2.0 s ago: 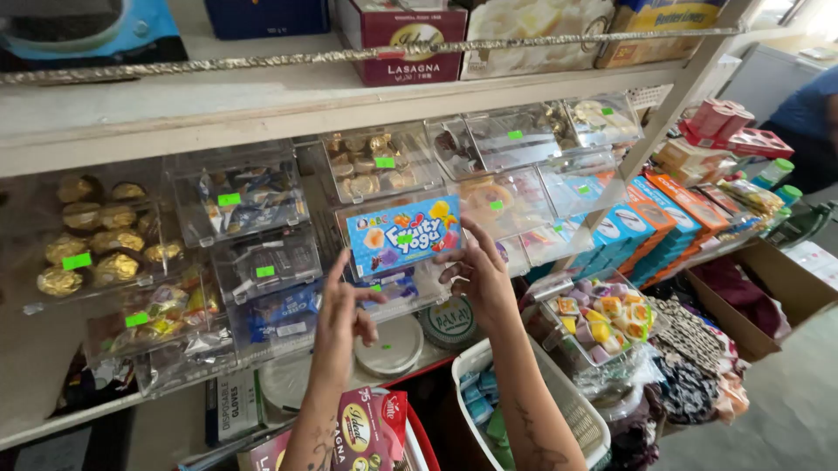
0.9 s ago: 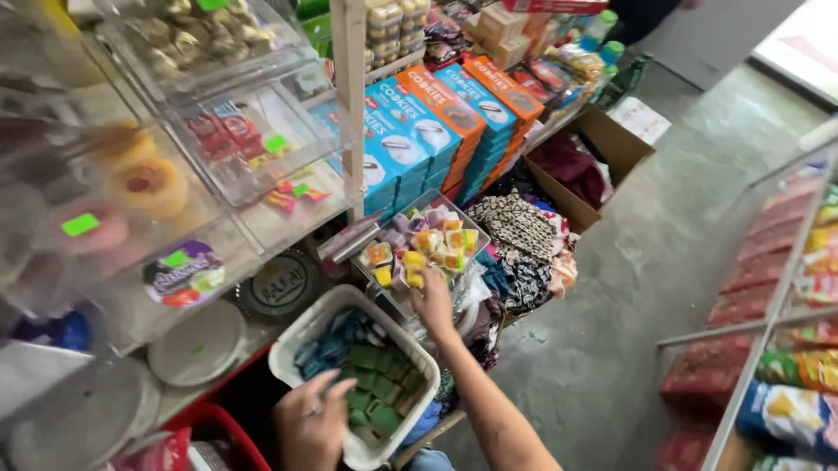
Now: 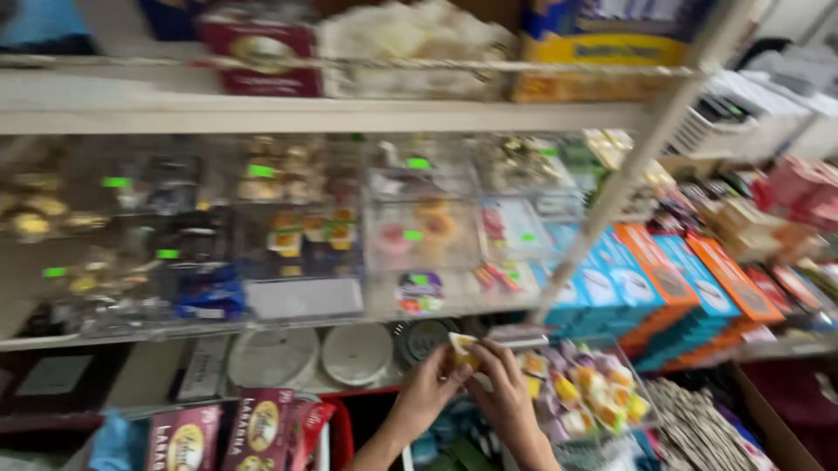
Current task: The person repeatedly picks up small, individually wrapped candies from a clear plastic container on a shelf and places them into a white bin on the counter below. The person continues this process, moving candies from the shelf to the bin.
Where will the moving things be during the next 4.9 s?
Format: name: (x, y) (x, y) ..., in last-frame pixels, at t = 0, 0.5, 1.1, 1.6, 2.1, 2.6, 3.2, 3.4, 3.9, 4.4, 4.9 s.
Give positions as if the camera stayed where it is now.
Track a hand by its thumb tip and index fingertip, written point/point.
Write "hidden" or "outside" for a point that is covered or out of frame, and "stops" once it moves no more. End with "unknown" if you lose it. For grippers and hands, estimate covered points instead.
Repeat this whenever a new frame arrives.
yellow jelly cup: (462, 351) (312, 244) (315, 241) (315, 248) (306, 242) (306, 242) hidden hidden hidden hidden hidden
purple jelly cup: hidden hidden hidden hidden hidden hidden hidden hidden (549, 405) (486, 322) (311, 240)
left hand: (468, 368)/(465, 354) (303, 261)/(306, 241) (293, 249)/(300, 251) (295, 255)/(302, 251) (310, 251)/(306, 255) (317, 259)/(311, 266) (442, 338)/(441, 343) (524, 381)/(523, 379) (541, 396)/(532, 393) (470, 316)/(465, 323) (295, 275)/(298, 254)
right hand: (467, 374)/(478, 346) (311, 264)/(310, 240) (336, 246)/(329, 246) (333, 249)/(321, 246) (354, 260)/(329, 252) (349, 279)/(322, 273) (481, 369)/(469, 348) (554, 397)/(550, 384) (556, 414)/(559, 397) (481, 343)/(501, 301) (313, 258)/(314, 235)

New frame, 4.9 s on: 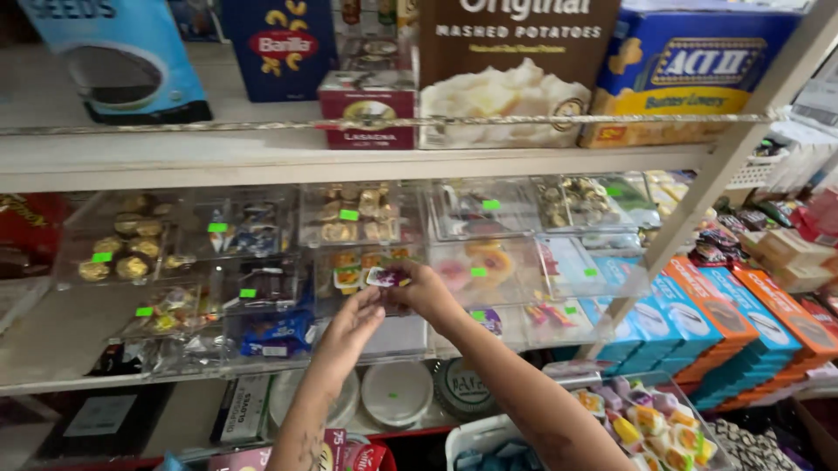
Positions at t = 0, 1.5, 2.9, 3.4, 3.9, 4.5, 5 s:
left hand: (378, 311)/(376, 291) (361, 273)/(368, 263) (358, 264)/(355, 245) (350, 268)/(350, 242) (358, 253)/(350, 233) (443, 349)/(450, 308) (610, 460)/(609, 446)
right hand: (388, 295)/(385, 272) (369, 263)/(366, 252) (365, 254)/(363, 243) (364, 262)/(360, 248) (365, 262)/(360, 247) (465, 346)/(448, 324) outside

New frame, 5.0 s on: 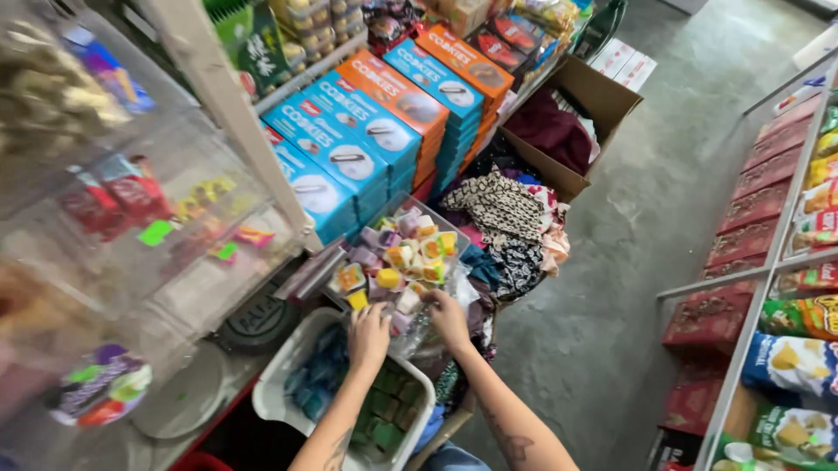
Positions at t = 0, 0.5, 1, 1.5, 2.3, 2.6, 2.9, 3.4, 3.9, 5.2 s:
orange jelly cup: (409, 301) (411, 300) (304, 352) outside outside outside outside hidden hidden hidden
left hand: (390, 317)/(385, 304) (407, 310)/(402, 294) (296, 371)/(285, 341) outside outside outside outside outside outside (422, 292)/(419, 279)
right hand: (431, 304)/(426, 295) (440, 309)/(431, 293) (295, 395)/(285, 343) outside outside outside outside outside outside (443, 271)/(450, 265)

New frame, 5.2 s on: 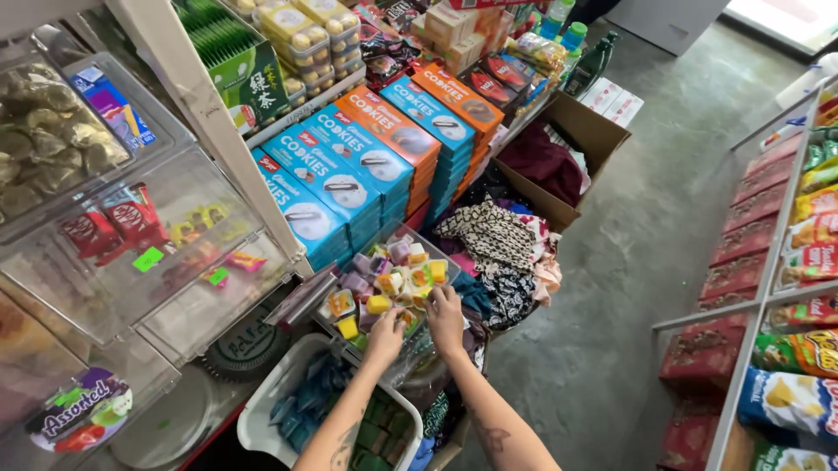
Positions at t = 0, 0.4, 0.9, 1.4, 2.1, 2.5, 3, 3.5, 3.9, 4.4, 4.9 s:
jelly cup with orange-green lid: (410, 318) (407, 313) (151, 437) outside outside outside hidden hidden hidden hidden hidden
left hand: (404, 321)/(402, 307) (397, 322)/(387, 297) (124, 446)/(129, 415) outside outside outside outside outside outside outside (277, 418)/(284, 388)
right hand: (425, 300)/(432, 294) (418, 309)/(421, 309) (192, 450)/(179, 401) outside outside outside outside outside outside outside (341, 337)/(328, 330)

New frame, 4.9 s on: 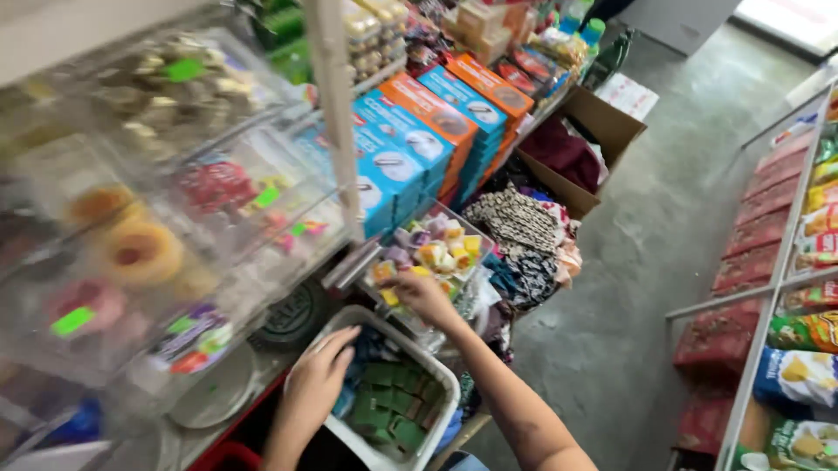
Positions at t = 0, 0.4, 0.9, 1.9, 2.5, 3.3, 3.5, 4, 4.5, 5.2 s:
yellow jelly cup with fruit lid: hidden (411, 278) (402, 288) outside outside outside outside hidden hidden hidden
yellow-orange jelly cup: hidden hidden hidden hidden hidden hidden hidden hidden (402, 293) (346, 308)
left hand: (348, 354)/(352, 330) (417, 288)/(405, 264) (405, 297)/(397, 281) outside outside outside outside (233, 407)/(226, 369) (399, 303)/(395, 292) (325, 307)/(326, 302)
right hand: (395, 292)/(383, 285) (421, 293)/(420, 274) (416, 308)/(418, 274) outside outside outside outside (263, 380)/(215, 361) (406, 283)/(410, 280) (355, 308)/(354, 282)

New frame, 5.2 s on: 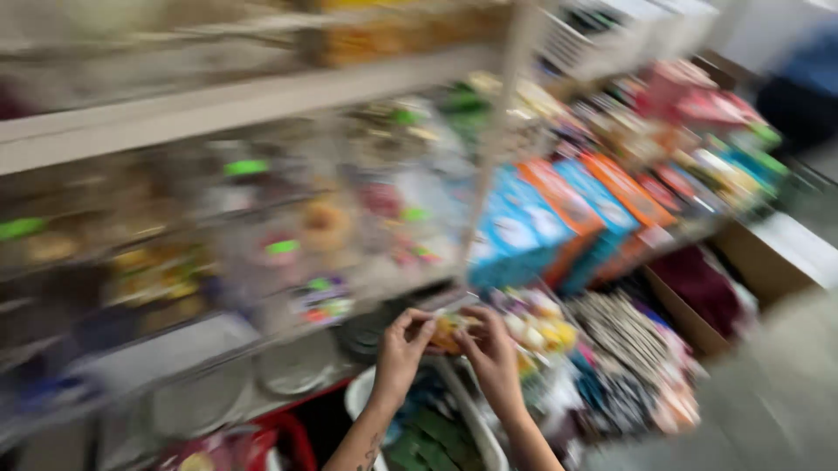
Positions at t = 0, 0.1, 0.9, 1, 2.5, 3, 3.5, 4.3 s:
yellow-orange jelly cup: (449, 331) (404, 318) (165, 278) (173, 272) hidden hidden hidden hidden
purple and white jelly cup: hidden hidden hidden hidden hidden hidden (481, 361) (268, 317)
left hand: (433, 323)/(433, 320) (385, 314)/(391, 313) (168, 275)/(157, 251) (168, 266)/(156, 238) (117, 355)/(105, 308) (449, 371)/(452, 361) (473, 367)/(477, 350) (273, 314)/(271, 304)
right hand: (458, 333)/(464, 312) (413, 333)/(421, 309) (176, 287)/(168, 262) (177, 269)/(168, 247) (131, 336)/(100, 299) (481, 367)/(483, 354) (486, 365)/(493, 361) (294, 353)/(289, 330)

